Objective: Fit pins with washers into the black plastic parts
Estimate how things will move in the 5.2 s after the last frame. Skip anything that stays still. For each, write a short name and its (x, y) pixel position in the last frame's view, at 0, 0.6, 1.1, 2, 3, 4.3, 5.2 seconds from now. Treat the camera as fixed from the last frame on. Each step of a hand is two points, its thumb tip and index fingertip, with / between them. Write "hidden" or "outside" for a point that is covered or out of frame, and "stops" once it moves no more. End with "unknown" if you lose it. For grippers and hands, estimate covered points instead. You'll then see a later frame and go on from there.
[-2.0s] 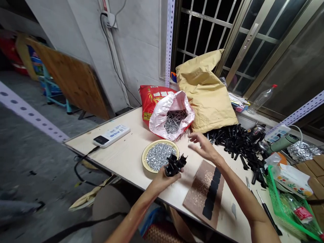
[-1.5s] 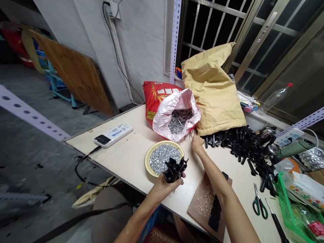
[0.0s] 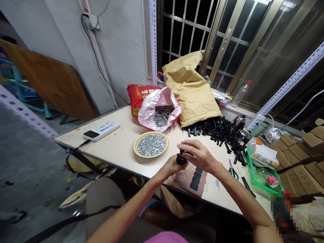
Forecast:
bunch of black plastic parts with pins: (181, 159) (180, 155) (175, 152) hidden hidden hidden hidden
black plastic part with metal pin: hidden hidden hidden (189, 151) (187, 155) (190, 161) (194, 167)
left hand: (187, 166)/(186, 166) (189, 163)/(186, 162) (181, 145)/(179, 151) (180, 157)/(182, 161) (161, 144)/(161, 146) (176, 154)/(174, 155) (180, 159)/(178, 160)
right hand: (185, 153)/(177, 149) (183, 156)/(176, 155) (176, 144)/(175, 151) (188, 157)/(186, 158) (183, 154)/(178, 153) (180, 158)/(179, 158) (182, 161)/(183, 164)

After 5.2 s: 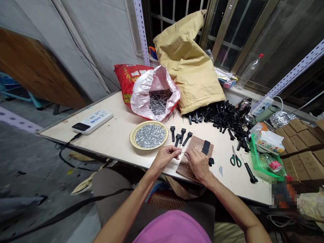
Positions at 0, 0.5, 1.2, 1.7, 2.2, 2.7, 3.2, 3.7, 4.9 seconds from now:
black plastic part with metal pin: (198, 158) (198, 159) (223, 154) (218, 160) (218, 164) (221, 164) (219, 162) (218, 163) (221, 168)
left hand: (183, 151)/(181, 152) (185, 152)/(183, 152) (193, 161)/(195, 153) (190, 162)/(195, 154) (191, 162)/(195, 154) (194, 159)/(197, 155) (202, 152)/(202, 155) (209, 152)/(204, 154) (211, 159)/(208, 161)
right hand: (185, 153)/(186, 155) (187, 154)/(186, 155) (213, 146)/(211, 147) (205, 159)/(203, 161) (209, 159)/(206, 156) (212, 156)/(210, 157) (215, 158)/(211, 157) (212, 158)/(207, 156) (212, 161)/(210, 162)

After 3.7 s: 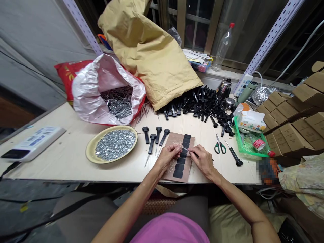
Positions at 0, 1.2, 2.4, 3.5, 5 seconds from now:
left hand: (184, 147)/(182, 149) (187, 153)/(185, 156) (180, 149)/(179, 157) (173, 146)/(175, 149) (179, 153)/(176, 153)
right hand: (190, 151)/(186, 150) (189, 155)/(189, 156) (185, 153)/(183, 155) (188, 151)/(185, 152) (183, 154)/(183, 155)

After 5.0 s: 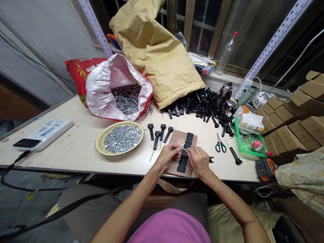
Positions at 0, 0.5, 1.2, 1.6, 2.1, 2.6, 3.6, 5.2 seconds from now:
black plastic part with metal pin: (200, 156) (201, 156) (199, 156) (199, 157) (199, 158) (200, 158) (200, 161) (186, 195)
left hand: (185, 148)/(180, 149) (184, 148)/(182, 149) (185, 148)/(182, 149) (185, 149)/(182, 150) (184, 149)/(181, 151) (186, 149)/(183, 152) (175, 148)/(178, 142) (161, 145)/(163, 144)
right hand: (187, 150)/(187, 152) (187, 151)/(187, 153) (187, 151)/(186, 152) (186, 151)/(186, 153) (186, 152)/(184, 154) (189, 152)/(187, 154) (188, 156)/(187, 159) (183, 180)/(182, 183)

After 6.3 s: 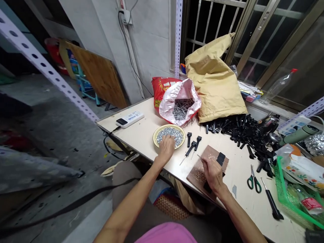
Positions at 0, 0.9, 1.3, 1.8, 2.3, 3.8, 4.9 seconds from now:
black plastic part with metal pin: (211, 167) (204, 164) (209, 165) (202, 160) (210, 168) (214, 176) (235, 170)
left hand: (176, 142)/(177, 145) (187, 143)/(184, 145) (196, 147)/(194, 149) (185, 140)/(183, 143) (198, 151)/(195, 151) (204, 162)/(200, 161) (204, 174)/(207, 169)
right hand: (203, 163)/(198, 158) (197, 158)/(193, 152) (201, 156)/(197, 152) (194, 152)/(188, 147) (202, 157)/(196, 152) (204, 166)/(203, 165) (225, 162)/(224, 164)

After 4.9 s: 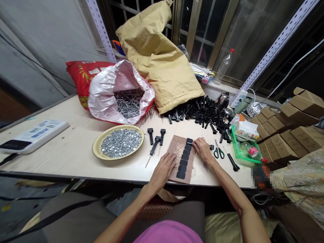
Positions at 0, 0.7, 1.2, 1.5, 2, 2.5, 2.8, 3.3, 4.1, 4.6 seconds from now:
black plastic part with metal pin: (204, 146) (199, 165) (202, 163) (197, 228) hidden hidden hidden hidden hidden hidden
black plastic part with metal pin: (155, 145) (155, 145) (155, 145) (155, 145) (154, 144) (165, 165) (176, 160) (171, 157) (179, 158) (186, 161)
left hand: (174, 162)/(177, 156) (168, 163)/(176, 154) (167, 164)/(176, 155) (168, 163)/(176, 155) (146, 158)/(145, 160) (147, 165)/(148, 170) (125, 139)/(129, 141) (124, 137)/(127, 140) (161, 149)/(158, 150) (168, 153)/(166, 153)
right hand: (193, 142)/(192, 144) (187, 159)/(187, 164) (187, 164)/(187, 169) (175, 205)/(179, 207) (179, 182)/(178, 184) (153, 167)/(143, 165) (164, 157)/(158, 156) (160, 154)/(153, 154) (167, 153)/(162, 150) (172, 156)/(171, 157)

